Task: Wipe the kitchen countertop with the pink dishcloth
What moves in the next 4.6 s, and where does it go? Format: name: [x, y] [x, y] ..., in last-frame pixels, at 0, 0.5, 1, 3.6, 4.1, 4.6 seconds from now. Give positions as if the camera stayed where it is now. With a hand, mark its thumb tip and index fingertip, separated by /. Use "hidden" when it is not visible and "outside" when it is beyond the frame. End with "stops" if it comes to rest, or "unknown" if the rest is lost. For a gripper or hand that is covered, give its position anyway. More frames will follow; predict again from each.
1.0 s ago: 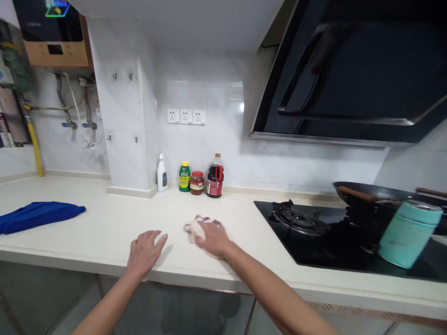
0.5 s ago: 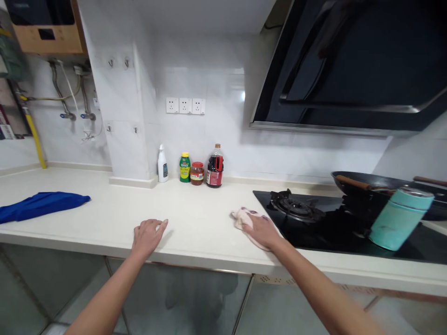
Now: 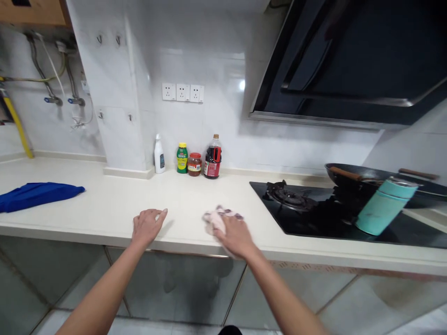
pink dishcloth: [219, 223] [214, 244] hidden [60, 248] [127, 245] [187, 247]
left hand: [165, 211]/[164, 215] [163, 210]/[162, 217] [165, 211]/[164, 216] [76, 257]/[75, 231] [135, 261]/[134, 235] [201, 269]/[197, 241]
right hand: [216, 229]/[220, 217] [221, 263]/[217, 238] unknown

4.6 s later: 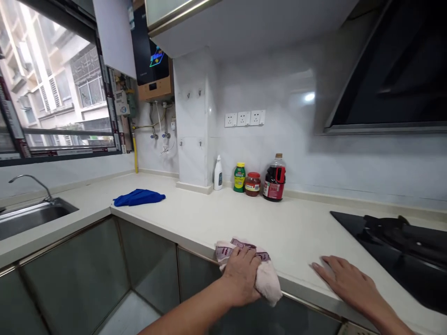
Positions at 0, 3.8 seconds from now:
pink dishcloth: [251, 265] [175, 208]
left hand: [270, 296]/[263, 262] [184, 206]/[180, 203]

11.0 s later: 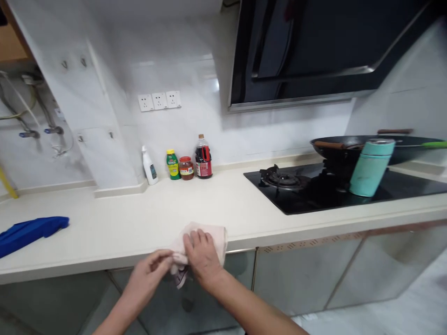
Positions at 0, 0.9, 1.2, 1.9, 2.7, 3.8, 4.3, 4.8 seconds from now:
pink dishcloth: [198, 249] [343, 226] [341, 226] [206, 247] [358, 223] [268, 220] [264, 215] [232, 189]
left hand: [173, 257]/[175, 256] [162, 232]/[161, 227] [163, 232]/[162, 227] [161, 231]/[161, 227] [161, 232]/[162, 228] [162, 235]/[164, 231] [138, 240]/[139, 233] [125, 243]/[129, 235]
right hand: [189, 246]/[185, 236] [336, 230]/[336, 215] [336, 230]/[334, 215] [202, 245]/[197, 237] [356, 228]/[351, 212] [262, 217]/[266, 206] [252, 212]/[257, 204] [224, 185]/[229, 183]

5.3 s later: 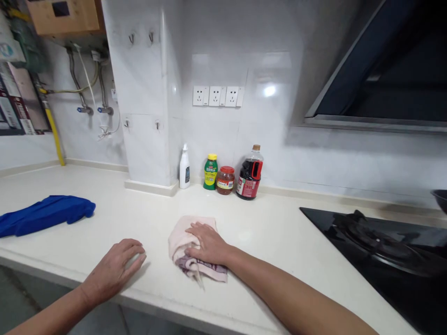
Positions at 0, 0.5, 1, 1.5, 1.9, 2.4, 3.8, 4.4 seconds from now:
pink dishcloth: [196, 247] [309, 250] [210, 277] [302, 284] outside [206, 307] outside [264, 292]
left hand: [142, 257]/[145, 253] [142, 255]/[144, 253] [142, 253]/[143, 251] [140, 251]/[141, 248] [143, 251]/[143, 248] [140, 247]/[141, 245] stops
right hand: [185, 252]/[185, 230] [302, 242]/[302, 234] [198, 290]/[205, 254] [297, 280]/[293, 259] outside/[365, 315] [203, 322]/[200, 301] outside/[301, 327] [272, 283]/[274, 251]

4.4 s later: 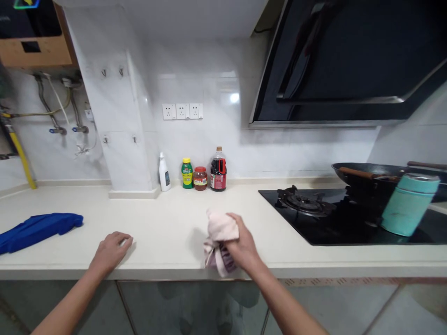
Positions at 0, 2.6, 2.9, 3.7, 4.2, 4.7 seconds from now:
pink dishcloth: [221, 240] [210, 207] [262, 232] [151, 225] [246, 242] [210, 262]
left hand: [131, 238]/[131, 241] [223, 206]/[217, 202] [283, 239]/[278, 229] [168, 222]/[157, 216] [275, 255]/[263, 237] [226, 265]/[221, 250]
right hand: [224, 233]/[226, 215] [277, 245]/[277, 246] [282, 237]/[281, 242] [278, 240]/[279, 246] [280, 238]/[280, 247] [278, 239]/[278, 243]

